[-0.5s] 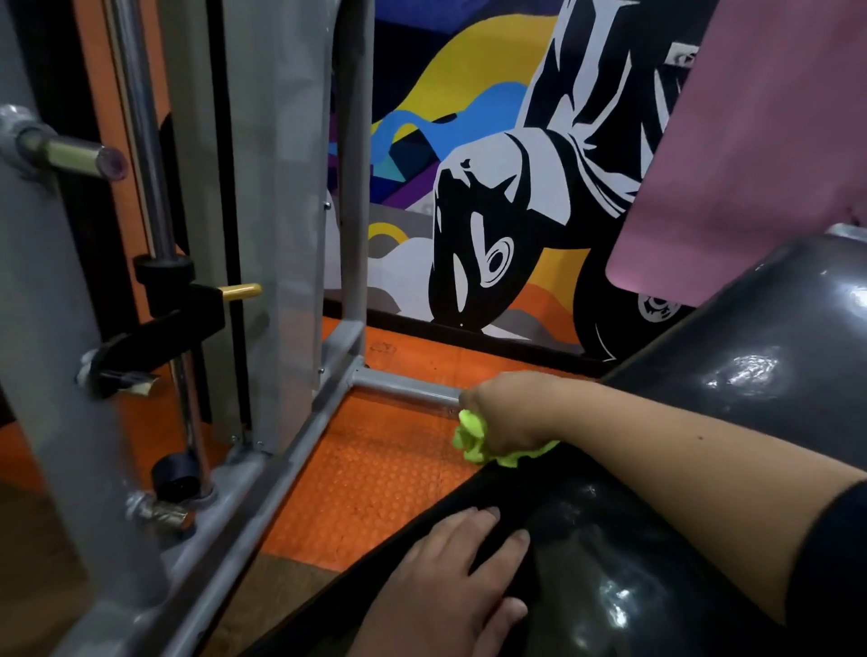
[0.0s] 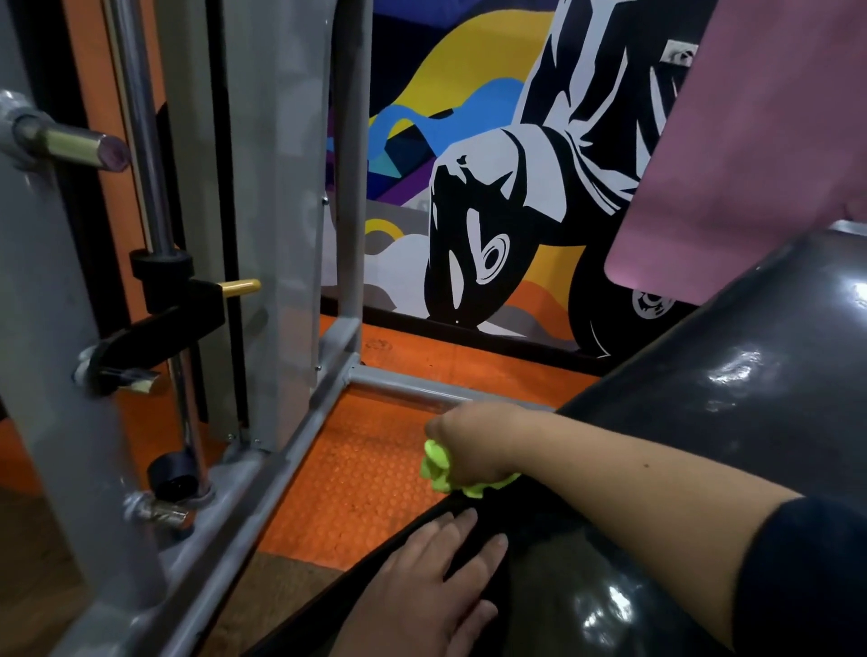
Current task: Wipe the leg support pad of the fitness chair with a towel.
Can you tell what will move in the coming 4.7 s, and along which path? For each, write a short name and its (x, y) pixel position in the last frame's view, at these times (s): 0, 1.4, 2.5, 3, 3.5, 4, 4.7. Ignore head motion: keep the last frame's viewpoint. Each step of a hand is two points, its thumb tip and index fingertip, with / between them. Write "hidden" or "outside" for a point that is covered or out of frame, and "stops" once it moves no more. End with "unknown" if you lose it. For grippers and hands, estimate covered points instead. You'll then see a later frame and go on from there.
neon yellow-green towel: (443, 469) (373, 523) (297, 584) (253, 619) outside (263, 510) (474, 51)
left hand: (493, 610)/(502, 542) outside/(448, 597) outside/(375, 655) outside outside (289, 514)/(267, 440) (517, 4)/(477, 38)
right hand: (453, 474)/(444, 443) (379, 527)/(373, 499) (292, 594)/(293, 563) (260, 624)/(256, 621) outside/(201, 646) (237, 496)/(256, 465) outside/(498, 21)

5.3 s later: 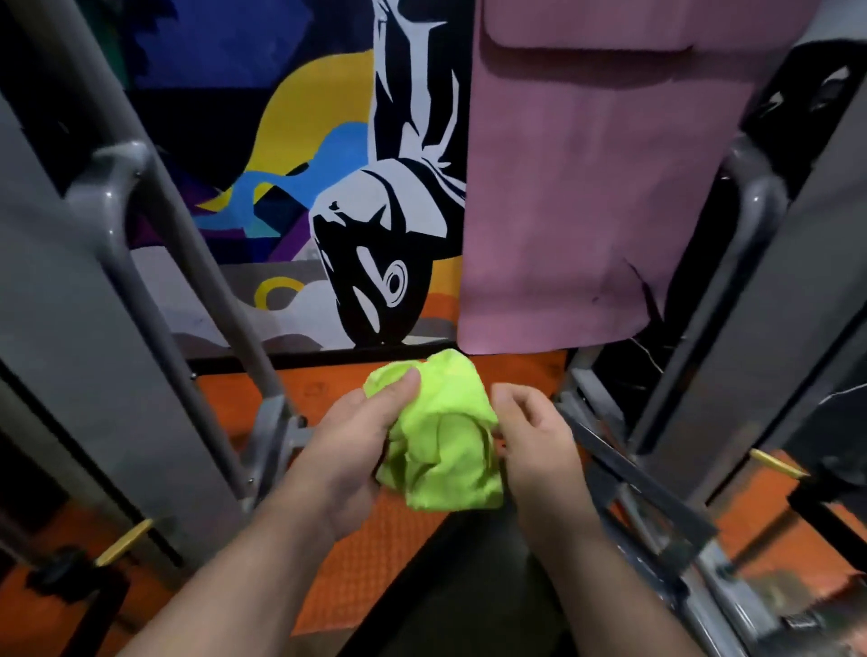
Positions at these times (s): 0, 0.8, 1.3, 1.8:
neon yellow-green towel: (439, 431) (634, 462) (617, 457) (605, 478)
left hand: (419, 375)/(440, 386) (599, 450)/(600, 442) (592, 465)/(587, 441) (583, 471)/(585, 426)
right hand: (497, 383)/(478, 392) (653, 419)/(649, 405) (630, 443)/(635, 442) (606, 434)/(611, 418)

